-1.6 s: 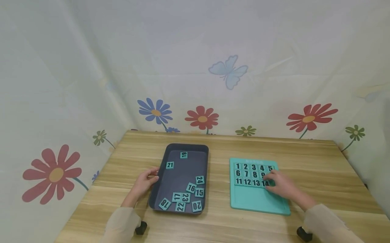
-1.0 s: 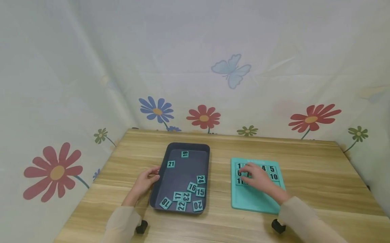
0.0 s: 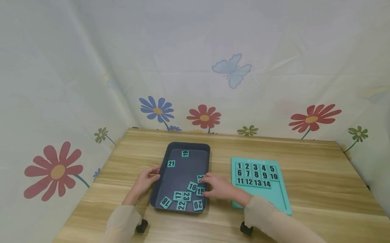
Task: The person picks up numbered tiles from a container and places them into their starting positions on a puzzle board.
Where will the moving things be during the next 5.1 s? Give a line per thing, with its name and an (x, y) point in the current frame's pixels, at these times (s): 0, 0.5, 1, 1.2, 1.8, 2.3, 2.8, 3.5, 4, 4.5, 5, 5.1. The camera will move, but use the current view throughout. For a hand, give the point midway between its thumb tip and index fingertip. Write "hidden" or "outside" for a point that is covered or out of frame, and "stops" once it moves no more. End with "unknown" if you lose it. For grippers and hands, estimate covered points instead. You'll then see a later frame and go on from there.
teal number 15 tile: (200, 192) (200, 192) (199, 190) (200, 187) (221, 178) (248, 173) (268, 175) (277, 184) stops
right hand: (197, 186) (196, 190) (194, 188) (194, 185) (217, 178) (242, 172) (262, 173) (270, 182) (268, 182) (248, 171) (219, 172) (214, 173)

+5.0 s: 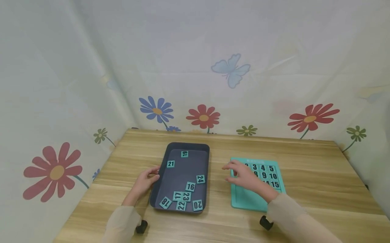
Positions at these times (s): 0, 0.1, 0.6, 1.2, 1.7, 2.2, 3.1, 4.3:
teal number 16 tile: (191, 186) (191, 186) (191, 186) (190, 186) (191, 187) (190, 184) (227, 174) (240, 189)
right hand: (219, 172) (214, 173) (195, 177) (187, 184) (187, 185) (187, 182) (222, 173) (235, 188)

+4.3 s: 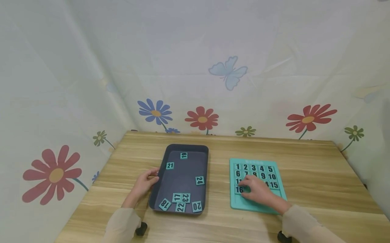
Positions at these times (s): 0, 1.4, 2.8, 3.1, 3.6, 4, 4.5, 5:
right hand: (234, 189) (202, 172) (182, 179) (175, 189) (171, 195) (170, 194) (171, 195) (178, 194)

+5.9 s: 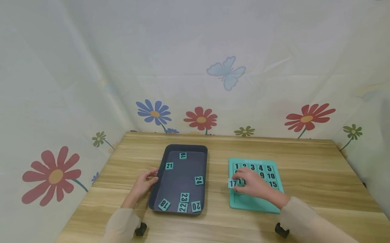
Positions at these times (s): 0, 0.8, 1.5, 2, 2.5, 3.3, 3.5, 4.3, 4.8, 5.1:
teal number 17 tile: (233, 183) (248, 190) hidden hidden (247, 190) stops
teal number 20 tile: (196, 207) (196, 207) (196, 207) (196, 207) (196, 207) (195, 206) (193, 203) (191, 199) stops
right hand: (228, 183) (242, 189) (234, 183) (216, 180) (194, 190) (188, 204) (186, 201) (190, 193) (187, 197) (187, 198)

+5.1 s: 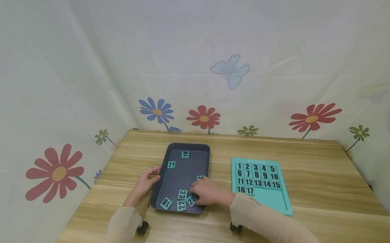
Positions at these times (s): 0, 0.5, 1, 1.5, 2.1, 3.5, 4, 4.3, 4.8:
teal number 20 tile: (192, 200) (195, 191) (210, 182) (236, 180) (260, 188) (268, 192) (276, 193) stops
right hand: (189, 197) (192, 190) (208, 181) (233, 180) (254, 187) (262, 191) (270, 192) stops

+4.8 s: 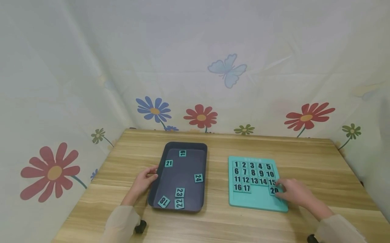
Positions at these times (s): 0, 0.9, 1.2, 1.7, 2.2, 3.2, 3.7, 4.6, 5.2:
teal number 18 tile: (163, 201) (163, 201) (163, 201) (163, 201) (163, 201) (166, 203) (165, 203) (185, 189) (222, 181)
right hand: (268, 189) (231, 169) (217, 168) (194, 176) (170, 193) (165, 200) (162, 199) (181, 188) (217, 181)

